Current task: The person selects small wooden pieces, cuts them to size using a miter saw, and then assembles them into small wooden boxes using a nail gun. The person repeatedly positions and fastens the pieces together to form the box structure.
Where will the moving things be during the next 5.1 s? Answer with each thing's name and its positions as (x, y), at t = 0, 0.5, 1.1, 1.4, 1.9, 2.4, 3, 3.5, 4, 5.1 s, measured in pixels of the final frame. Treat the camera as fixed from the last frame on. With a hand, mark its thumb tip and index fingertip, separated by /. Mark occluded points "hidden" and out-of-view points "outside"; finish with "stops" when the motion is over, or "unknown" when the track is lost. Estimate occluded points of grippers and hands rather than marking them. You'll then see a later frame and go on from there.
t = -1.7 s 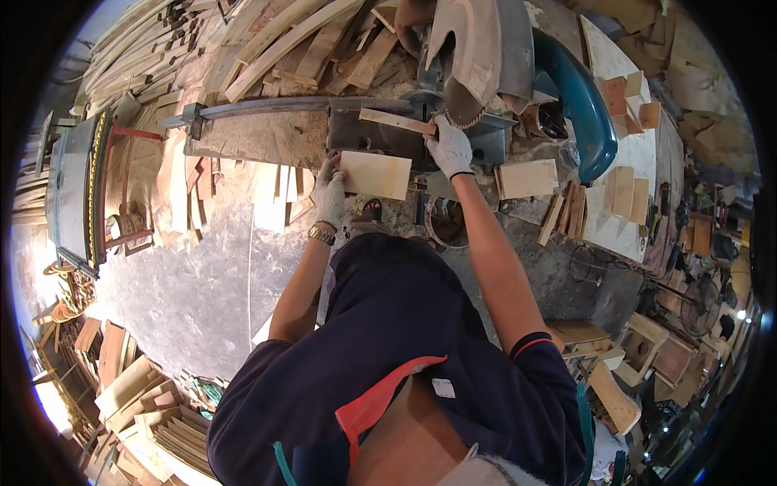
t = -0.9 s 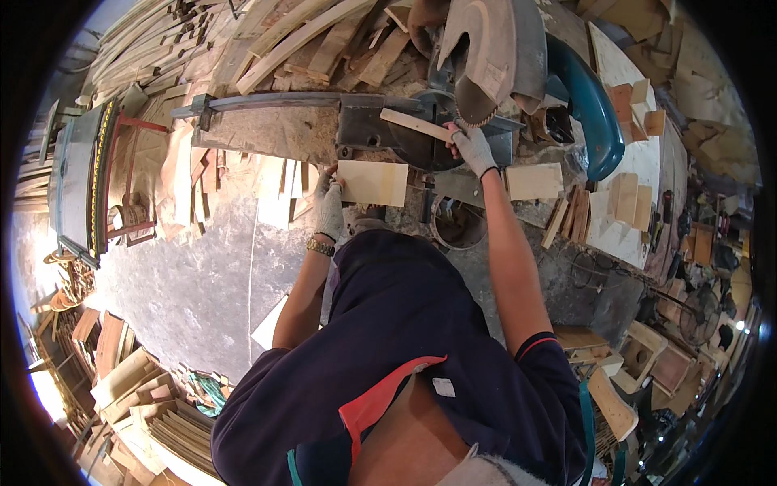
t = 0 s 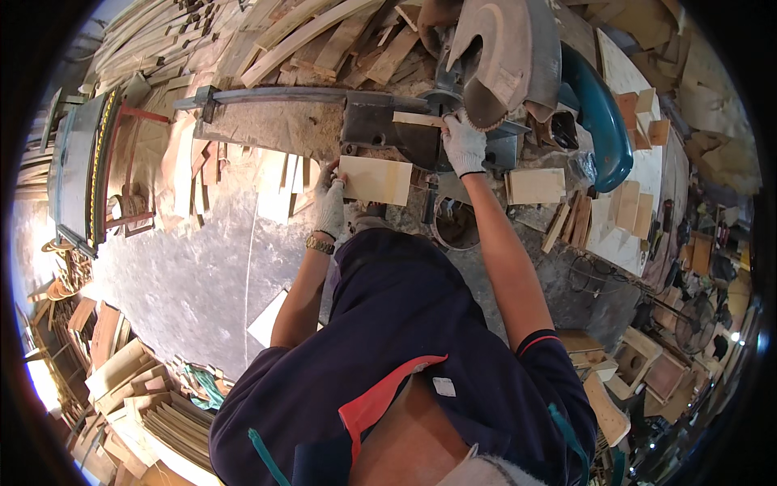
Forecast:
wide pale wooden board: (375, 180) (370, 183) (407, 154) (430, 126) (427, 127) (420, 126) (410, 123) (416, 125) (404, 124) (409, 127)
miter saw with teal handle: (528, 67) (528, 67) (528, 67) (528, 67) (528, 67) (528, 67) (528, 67) (528, 67) (528, 67) (494, 121)
left hand: (341, 175)/(341, 162) (336, 177)/(336, 165) (370, 148)/(367, 136) (404, 123)/(391, 110) (397, 120)/(394, 112) (395, 118)/(393, 111) (375, 117)/(377, 115) (382, 117)/(381, 113) (374, 116)/(372, 108) (381, 117)/(376, 110)
right hand: (442, 132)/(446, 119) (404, 126)/(406, 122) (454, 136)/(448, 136) (456, 129)/(458, 125) (451, 129)/(455, 120) (454, 128)/(464, 124) (443, 130)/(446, 121) (470, 133)/(466, 131) (465, 133)/(461, 125) (497, 206)/(509, 196)

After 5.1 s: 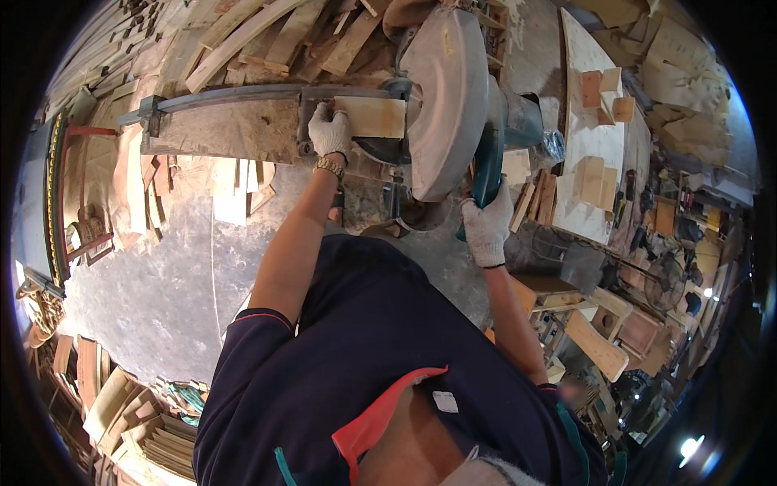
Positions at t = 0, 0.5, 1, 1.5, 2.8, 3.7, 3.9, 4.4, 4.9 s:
wide pale wooden board: (369, 118) (370, 118) (370, 119) (370, 117) (326, 187) (560, 180) (567, 182) stops
narrow wooden strip: hidden hidden hidden hidden (365, 121) (492, 294) (493, 295) (512, 240) (493, 204)
narrow wooden strip: (522, 207) (522, 207) (522, 207) (522, 207) (522, 207) (522, 207) (530, 202) (504, 201) (416, 126)
miter saw with teal handle: (461, 109) (458, 113) (455, 117) (453, 114) (508, 55) stops
left hand: (339, 109)/(333, 101) (340, 111)/(334, 103) (338, 113)/(335, 105) (338, 109)/(336, 103) (284, 182)/(287, 174) (537, 174)/(530, 169) (515, 201)/(503, 180) (477, 201)/(478, 192) (373, 120)/(367, 111)
right hand: (468, 197)/(479, 186) (463, 197)/(475, 187) (458, 200)/(472, 187) (455, 198)/(473, 184) (390, 141)/(401, 132) (491, 296)/(483, 294) (494, 298)/(485, 298) (521, 260)/(508, 261) (504, 225)/(490, 232)

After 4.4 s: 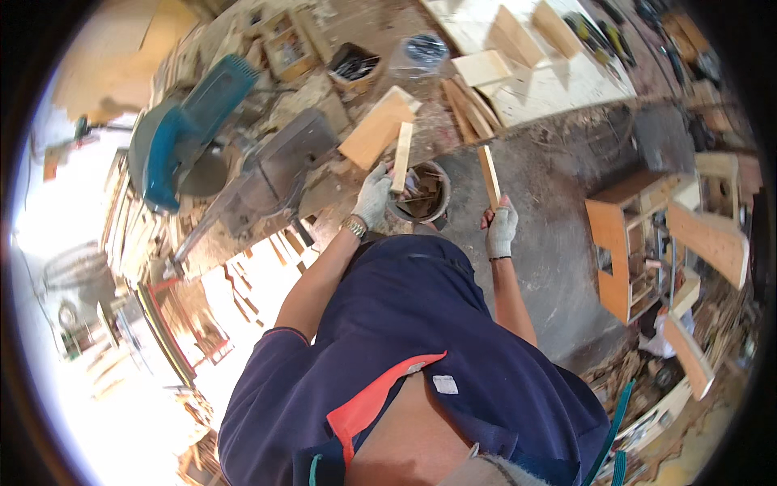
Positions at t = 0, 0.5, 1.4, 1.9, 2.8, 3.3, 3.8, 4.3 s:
narrow wooden strip: (489, 177) (394, 168) (274, 170) (282, 158) (282, 160) (283, 159) (266, 177) (263, 178)
narrow wooden strip: (402, 157) (264, 178) (248, 178) (258, 168) (257, 169) (259, 168) (243, 183) (241, 184)
left hand: (395, 173)/(400, 162) (259, 190)/(256, 185) (262, 188)/(249, 185) (269, 179)/(266, 183) (267, 182)/(263, 185) (269, 178)/(264, 182) (252, 193)/(246, 195) (256, 194)/(251, 196)
right hand: (508, 195)/(495, 206) (415, 181)/(413, 197) (295, 160)/(294, 150) (300, 137)/(308, 135) (301, 138)/(311, 135) (305, 137)/(314, 137) (292, 160)/(292, 157) (213, 82)/(233, 75)

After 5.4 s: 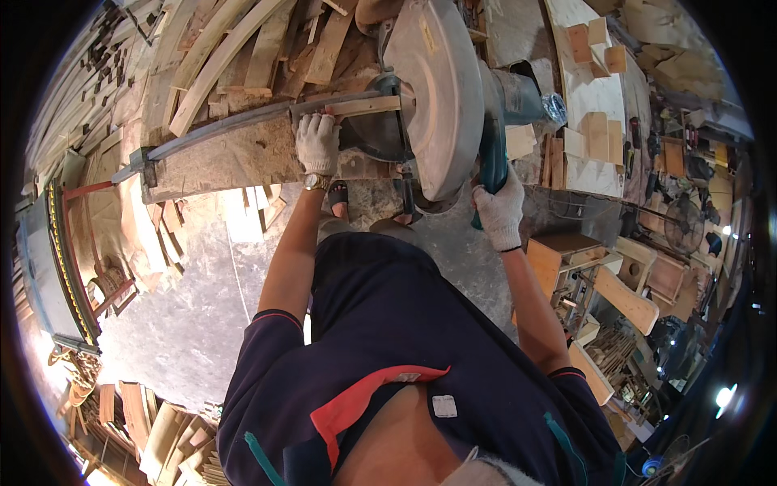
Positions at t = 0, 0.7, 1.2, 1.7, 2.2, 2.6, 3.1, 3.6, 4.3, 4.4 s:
narrow wooden strip: (363, 108) (364, 109) (363, 109) (362, 109) (368, 118) (313, 198) (487, 213) (563, 153) (586, 113) (586, 113)
narrow wooden strip: (363, 103) (364, 104) (362, 104) (360, 103) (364, 112) (306, 193) (481, 207) (556, 144) (582, 90) (582, 90)
miter saw with teal handle: (452, 100) (448, 103) (443, 105) (462, 88) (498, 40) stops
small wooden offcut: hidden hidden hidden hidden (405, 103) (400, 124) hidden hidden hidden hidden
left hand: (337, 127)/(330, 122) (337, 129)/(332, 122) (334, 129)/(330, 123) (337, 124)/(326, 121) (347, 135)/(341, 122) (303, 217)/(292, 209) (468, 219)/(460, 212) (548, 155)/(541, 151) (571, 164)/(573, 139) (576, 168)/(577, 143)
right hand: (483, 186)/(484, 166) (476, 191)/(483, 174) (466, 195)/(474, 176) (519, 157)/(522, 127) (456, 102)/(454, 105) (393, 131)/(395, 130) (486, 269)/(487, 266) (515, 296)/(511, 295) (602, 197)/(601, 188) (605, 194)/(605, 185)

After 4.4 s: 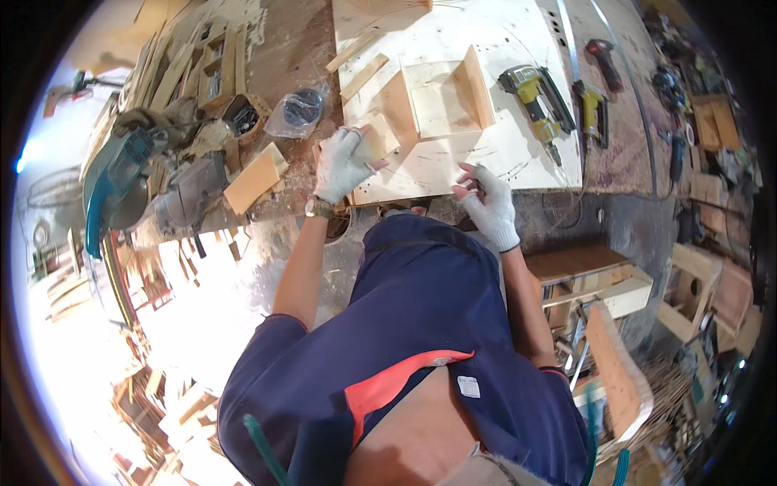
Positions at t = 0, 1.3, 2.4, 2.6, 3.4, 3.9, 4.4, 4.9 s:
wide pale wooden board: (376, 137) (481, 146) (460, 99) (459, 101) (444, 127) (451, 129) (451, 122) (438, 130)
partly built wooden box: (446, 97) (446, 97) (446, 97) (446, 97) (446, 97) (446, 97) (446, 97) (434, 87)
left hand: (381, 162)/(365, 125) (436, 141)/(441, 139) (444, 143)/(418, 115) (412, 147)/(389, 131) (413, 142)/(412, 111) (442, 139)/(434, 107) (464, 134)/(458, 111) (464, 128)/(462, 120)
right hand: (459, 188)/(462, 171) (508, 128)/(490, 140) (483, 109)/(473, 105) (494, 114)/(489, 99) (478, 127)/(469, 116) (476, 131)/(467, 120) (501, 124)/(496, 106) (473, 132)/(468, 127)

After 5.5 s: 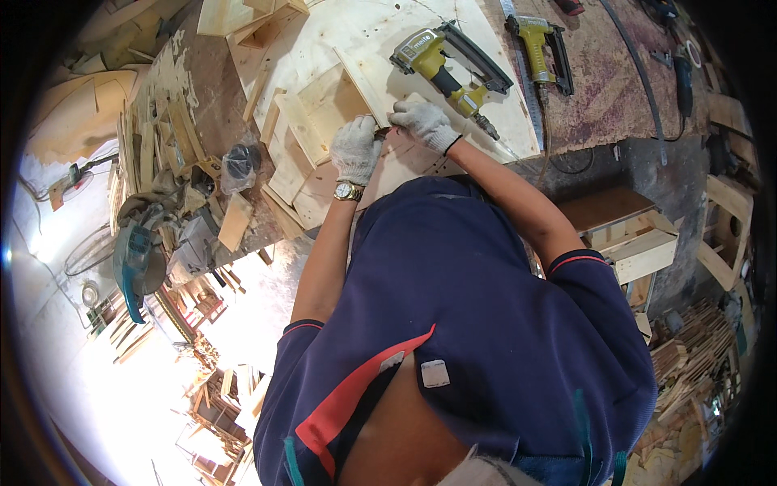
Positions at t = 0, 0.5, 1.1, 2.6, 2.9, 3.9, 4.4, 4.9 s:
wide pale wooden board: (352, 143) (353, 148) (352, 148) (347, 150) (348, 149) (352, 153) (342, 140) (362, 104)
partly built wooden box: (328, 109) (327, 112) (335, 109) (331, 109) (332, 107) (328, 120) (318, 108) (337, 68)
yellow-green nail gun: (447, 66) (442, 58) (450, 62) (448, 120) (443, 123) (473, 108) (463, 110) (463, 110)
left hand: (382, 130)/(371, 128) (381, 133)/(370, 129) (376, 137)/(364, 133) (374, 139)/(356, 124) (387, 146)/(359, 111) (392, 160)/(352, 145) (340, 143)/(312, 149) (390, 95)/(324, 98)
right hand: (399, 125)/(395, 123) (426, 85)/(431, 68) (448, 86)/(455, 58) (446, 117)/(435, 112) (439, 122)/(428, 116) (476, 94)/(496, 93) (372, 109)/(372, 104) (379, 64)/(381, 77)

